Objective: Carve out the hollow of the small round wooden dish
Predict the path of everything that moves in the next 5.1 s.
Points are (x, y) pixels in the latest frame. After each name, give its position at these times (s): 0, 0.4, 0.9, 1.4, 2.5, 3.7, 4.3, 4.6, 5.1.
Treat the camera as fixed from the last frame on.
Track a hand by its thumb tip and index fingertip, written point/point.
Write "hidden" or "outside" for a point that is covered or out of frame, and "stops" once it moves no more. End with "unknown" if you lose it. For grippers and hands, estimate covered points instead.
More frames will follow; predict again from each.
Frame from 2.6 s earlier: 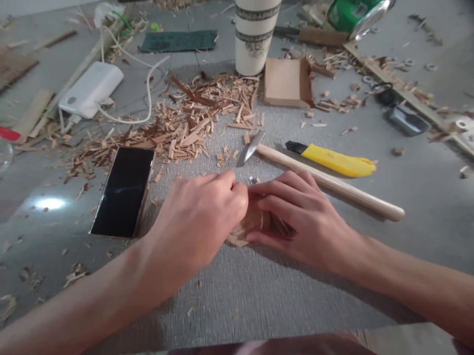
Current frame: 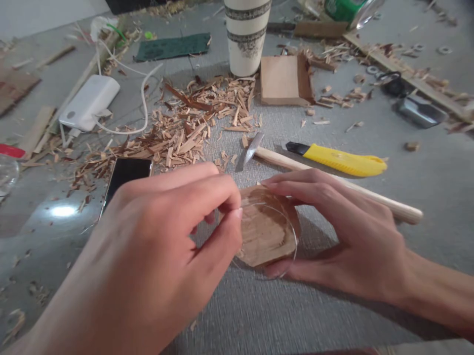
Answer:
left hand: (229, 205)/(228, 227) (229, 213)/(223, 237) (230, 211)/(225, 237) (231, 211)/(225, 238) (236, 207)/(228, 234) (236, 213)/(236, 220) (236, 227)/(259, 199) (240, 220)/(264, 196) (248, 207)/(266, 203)
right hand: (262, 268)/(268, 196) (265, 274)/(269, 218) (265, 270)/(270, 223) (265, 272)/(272, 222) (272, 279)/(273, 220) (265, 270)/(269, 218) (275, 273)/(278, 217) (274, 275)/(277, 218) (274, 275)/(278, 210)

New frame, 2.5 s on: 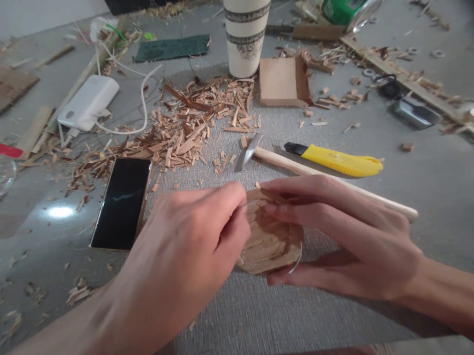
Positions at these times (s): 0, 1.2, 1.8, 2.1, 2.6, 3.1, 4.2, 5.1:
small round wooden dish: (267, 231) (264, 230) (265, 230) (265, 232) (263, 228) (264, 233) (263, 223) (268, 212)
thin metal wire ring: (270, 238) (262, 233) (264, 232) (262, 235) (264, 231) (265, 235) (264, 223) (268, 212)
left hand: (235, 206)/(227, 233) (236, 212)/(235, 220) (235, 226)/(257, 199) (239, 220)/(263, 196) (247, 207)/(265, 202) (258, 218)/(270, 209) (254, 208)/(267, 197) (247, 218)/(265, 180)
right hand: (270, 277)/(272, 219) (264, 269)/(267, 218) (274, 272)/(276, 217) (273, 274)/(275, 217) (273, 274)/(276, 210) (284, 215)/(275, 200) (282, 214)/(262, 188) (285, 207)/(268, 183)

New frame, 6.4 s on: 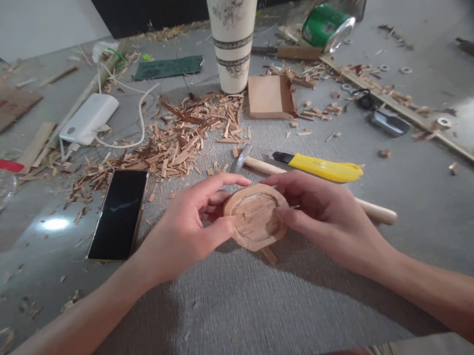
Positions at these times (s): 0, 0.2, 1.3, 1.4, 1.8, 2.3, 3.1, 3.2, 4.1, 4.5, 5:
small round wooden dish: (256, 217) (256, 217) (260, 226) (260, 225) (259, 212) (258, 207) (250, 209) (249, 210) (253, 218) (250, 216) (247, 207)
thin metal wire ring: (256, 217) (257, 217) (260, 227) (260, 226) (259, 212) (258, 207) (250, 210) (250, 211) (256, 216) (253, 214) (249, 205)
left hand: (240, 224)/(253, 190) (241, 222)/(253, 190) (249, 215)/(255, 197) (251, 212)/(254, 195) (268, 254)/(252, 173) (265, 246)/(245, 171) (235, 197)/(243, 172) (234, 196)/(243, 172) (242, 207)/(245, 176) (241, 208)/(243, 175) (274, 268)/(243, 166)
right hand: (271, 213)/(257, 190) (272, 212)/(257, 191) (265, 212)/(252, 202) (265, 211)/(252, 199) (271, 193)/(254, 184) (277, 195)/(265, 185) (269, 219)/(268, 194) (268, 219)/(267, 193) unknown

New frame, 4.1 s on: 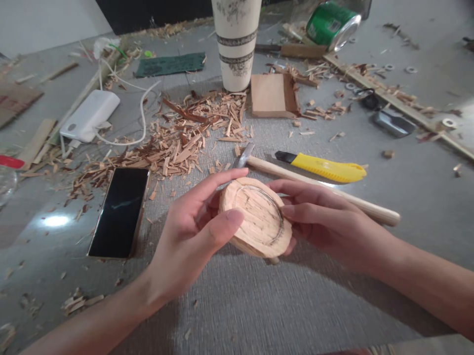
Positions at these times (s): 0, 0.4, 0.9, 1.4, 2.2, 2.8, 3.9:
small round wooden dish: (256, 217) (253, 215) (250, 206) (208, 201) (190, 250) (189, 192) (223, 212)
thin metal wire ring: (258, 215) (256, 213) (252, 204) (211, 199) (198, 194) (191, 190) (224, 210)
small hammer with wooden handle: (313, 184) (313, 184) (313, 184) (313, 184) (313, 184) (313, 184) (330, 174)
carving chisel with wooden handle: (273, 260) (273, 260) (273, 260) (273, 260) (273, 260) (273, 260) (333, 184)
left hand: (245, 206)/(248, 175) (244, 207)/(246, 173) (277, 268)/(246, 164) (231, 248)/(210, 162) (193, 314)/(229, 192) (160, 165)/(207, 165) (227, 244)/(221, 195)

